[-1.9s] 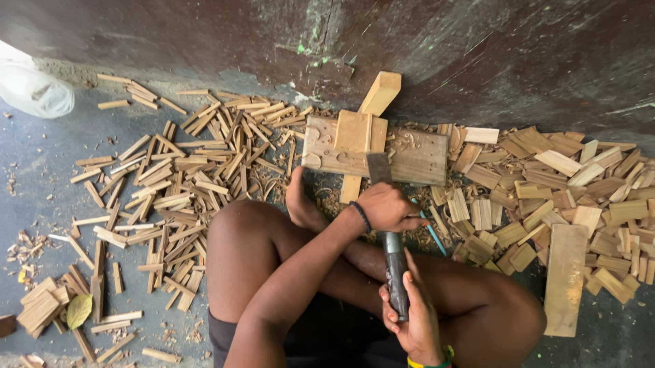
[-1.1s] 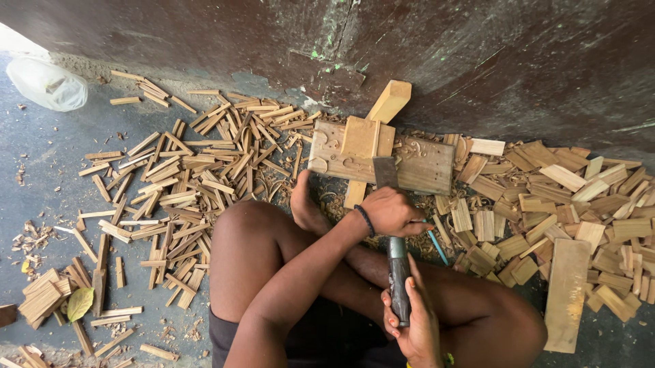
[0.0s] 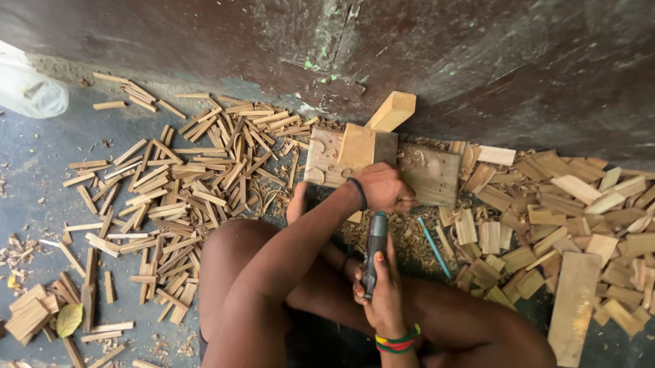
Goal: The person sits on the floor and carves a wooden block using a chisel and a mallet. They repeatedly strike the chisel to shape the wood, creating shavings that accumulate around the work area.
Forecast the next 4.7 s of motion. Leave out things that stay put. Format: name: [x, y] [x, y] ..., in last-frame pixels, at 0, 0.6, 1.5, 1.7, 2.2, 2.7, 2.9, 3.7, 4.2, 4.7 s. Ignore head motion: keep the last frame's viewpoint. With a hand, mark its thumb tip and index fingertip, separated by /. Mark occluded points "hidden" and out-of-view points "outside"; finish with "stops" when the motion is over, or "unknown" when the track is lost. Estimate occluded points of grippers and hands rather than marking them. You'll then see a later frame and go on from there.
wide chisel with blue blade and dark handle: [380, 219] [401, 243] [391, 237] [393, 222] [400, 216] [449, 243] [457, 256] [449, 253] stops
left hand: [413, 204]/[401, 202] [438, 228]/[430, 219] [428, 223]/[411, 218] [434, 209]/[412, 205] [436, 200]/[418, 197] [387, 167]/[385, 145] [379, 166]/[382, 142] [378, 166]/[377, 148] [378, 165]/[372, 142] [373, 163]/[370, 148]
right hand: [381, 252]/[386, 229] [414, 287]/[408, 255] [405, 279]/[400, 252] [403, 264]/[399, 241] [412, 254]/[409, 230] [452, 283]/[452, 255] [458, 291]/[460, 268] [448, 287]/[454, 264] stops

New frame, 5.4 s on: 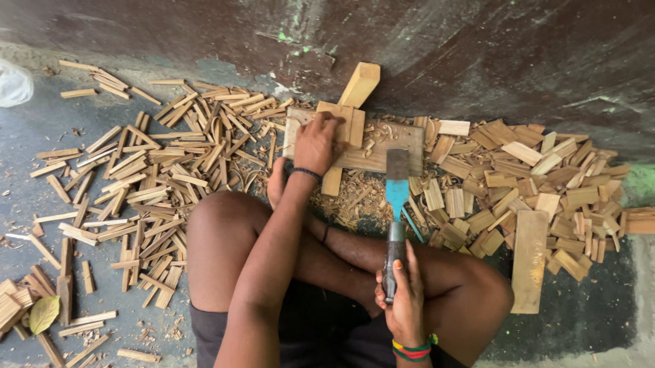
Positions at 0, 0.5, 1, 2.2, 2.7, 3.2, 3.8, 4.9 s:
wide chisel with blue blade and dark handle: [396, 226] [373, 226] [369, 222] [366, 180] [378, 190] [379, 223] [371, 213] [368, 188]
thin wooden strip: [341, 125] [354, 123] stops
left hand: [350, 148]/[344, 122] [402, 205]/[397, 191] [399, 205]/[389, 202] [399, 166]/[388, 168] [413, 168]/[397, 163] [414, 206]/[395, 200] [403, 193]/[388, 193] [400, 171]/[387, 170]
right hand: [398, 261]/[404, 240] [387, 258]/[382, 234] [382, 257]/[377, 233] [365, 212]/[368, 194] [384, 219]/[383, 199] [391, 256]/[390, 233] [376, 248]/[380, 227] [369, 218]/[374, 201]

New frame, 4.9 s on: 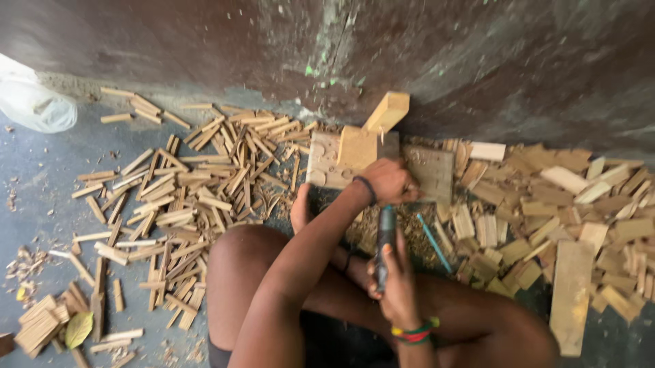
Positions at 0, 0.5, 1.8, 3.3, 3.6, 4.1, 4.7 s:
wide chisel with blue blade and dark handle: [388, 213] [402, 220] [417, 242] [390, 218] [388, 215] [445, 235] [444, 240]
left hand: [422, 196]/[409, 192] [432, 209]/[416, 202] [380, 163]/[373, 144] [427, 198]/[405, 196] [422, 193]/[409, 193] [391, 183]/[385, 178] [375, 151]/[368, 146]
right hand: [388, 247]/[394, 226] [411, 254]/[403, 231] [422, 280]/[420, 255] [397, 257]/[395, 234] [386, 247]/[380, 239] [441, 269]/[430, 263] [431, 268]/[429, 258]

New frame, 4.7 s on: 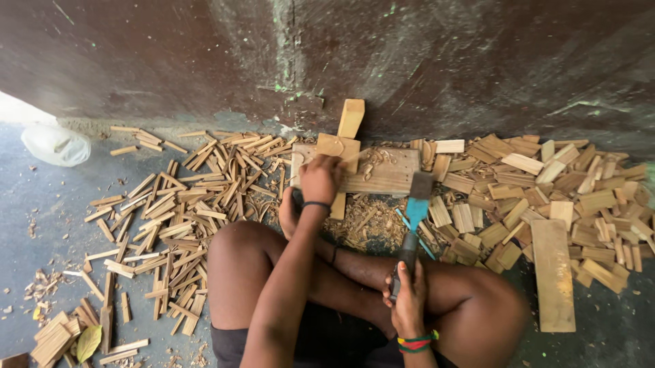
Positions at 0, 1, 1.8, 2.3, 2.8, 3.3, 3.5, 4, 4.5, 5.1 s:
wide chisel with blue blade and dark handle: [411, 236] [398, 231] [425, 231] [392, 224] [395, 216] [398, 215] [397, 211] [398, 208] [403, 234] [411, 231]
thin wooden strip: [348, 160] [153, 289] hidden hidden hidden hidden hidden hidden hidden hidden
thin wooden strip: hidden hidden hidden hidden hidden hidden [126, 262] [113, 277] [165, 219] [342, 156]
left hand: [342, 163]/[337, 160] [145, 294]/[165, 287] outside [130, 304]/[98, 302] [190, 257]/[165, 250] [103, 261]/[109, 256] [106, 264]/[115, 261] [108, 279]/[105, 277] [176, 238]/[164, 235] [347, 168]/[333, 168]
right hand: [402, 262]/[402, 256] [396, 253]/[398, 251] [415, 225]/[407, 228] [388, 227]/[382, 234] [389, 208]/[377, 229] [389, 210]/[378, 234] [391, 211]/[388, 213] [391, 207]/[387, 214] [401, 247]/[397, 249] [406, 254]/[400, 258]

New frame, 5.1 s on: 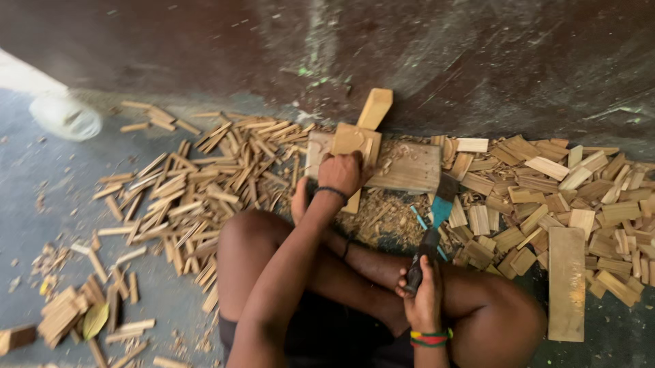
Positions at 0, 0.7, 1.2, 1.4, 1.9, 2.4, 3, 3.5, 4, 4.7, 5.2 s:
wide chisel with blue blade and dark handle: [432, 234] [430, 233] [430, 238] [428, 239] [429, 237] [427, 237] [425, 236] [424, 234] [424, 237] [423, 239] [412, 236]
thin wooden strip: [366, 152] [369, 153] [353, 142] [349, 140] [349, 141] [362, 149] stops
left hand: [371, 165]/[356, 164] [375, 167]/[360, 168] [359, 151]/[347, 156] [360, 155]/[345, 158] [356, 151]/[342, 160] [369, 164]/[353, 163] [371, 161]/[351, 159] [373, 161]/[352, 158] [362, 169]/[349, 158] [358, 166]/[359, 145] [393, 193]/[384, 168]
right hand: [426, 257]/[419, 261] [419, 260]/[415, 262] [418, 266]/[414, 266] [416, 266]/[414, 266] [415, 264]/[414, 265] [411, 264]/[411, 265] [408, 262]/[410, 262] [408, 261]/[409, 262] [407, 261]/[410, 261] [400, 267]/[408, 261] [400, 274]/[404, 266]

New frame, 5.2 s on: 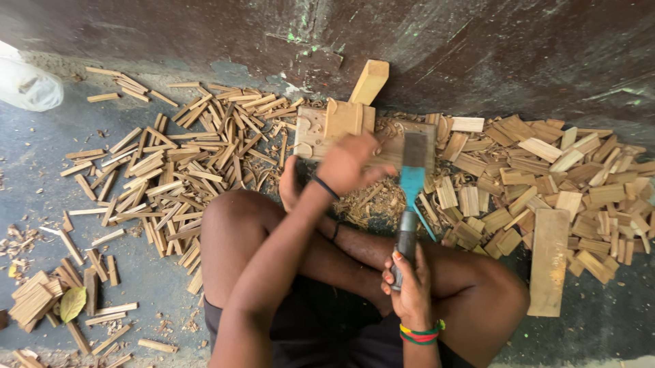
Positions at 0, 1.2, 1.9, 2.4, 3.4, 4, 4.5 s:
wide chisel with blue blade and dark handle: [409, 215] [373, 217] [366, 192] [402, 203] [372, 216] [369, 205] [366, 182]
left hand: [393, 172]/[383, 144] [404, 199]/[387, 198] [397, 168]/[385, 165] [442, 192]/[429, 184] [404, 195]/[402, 192] [403, 185]/[387, 187] [399, 156]/[393, 153]
right hand: [397, 253]/[400, 245] [385, 249]/[371, 254] [365, 215]/[357, 215] [408, 236]/[391, 242] [381, 247]/[372, 246] [369, 234]/[364, 238] [364, 202]/[356, 213]

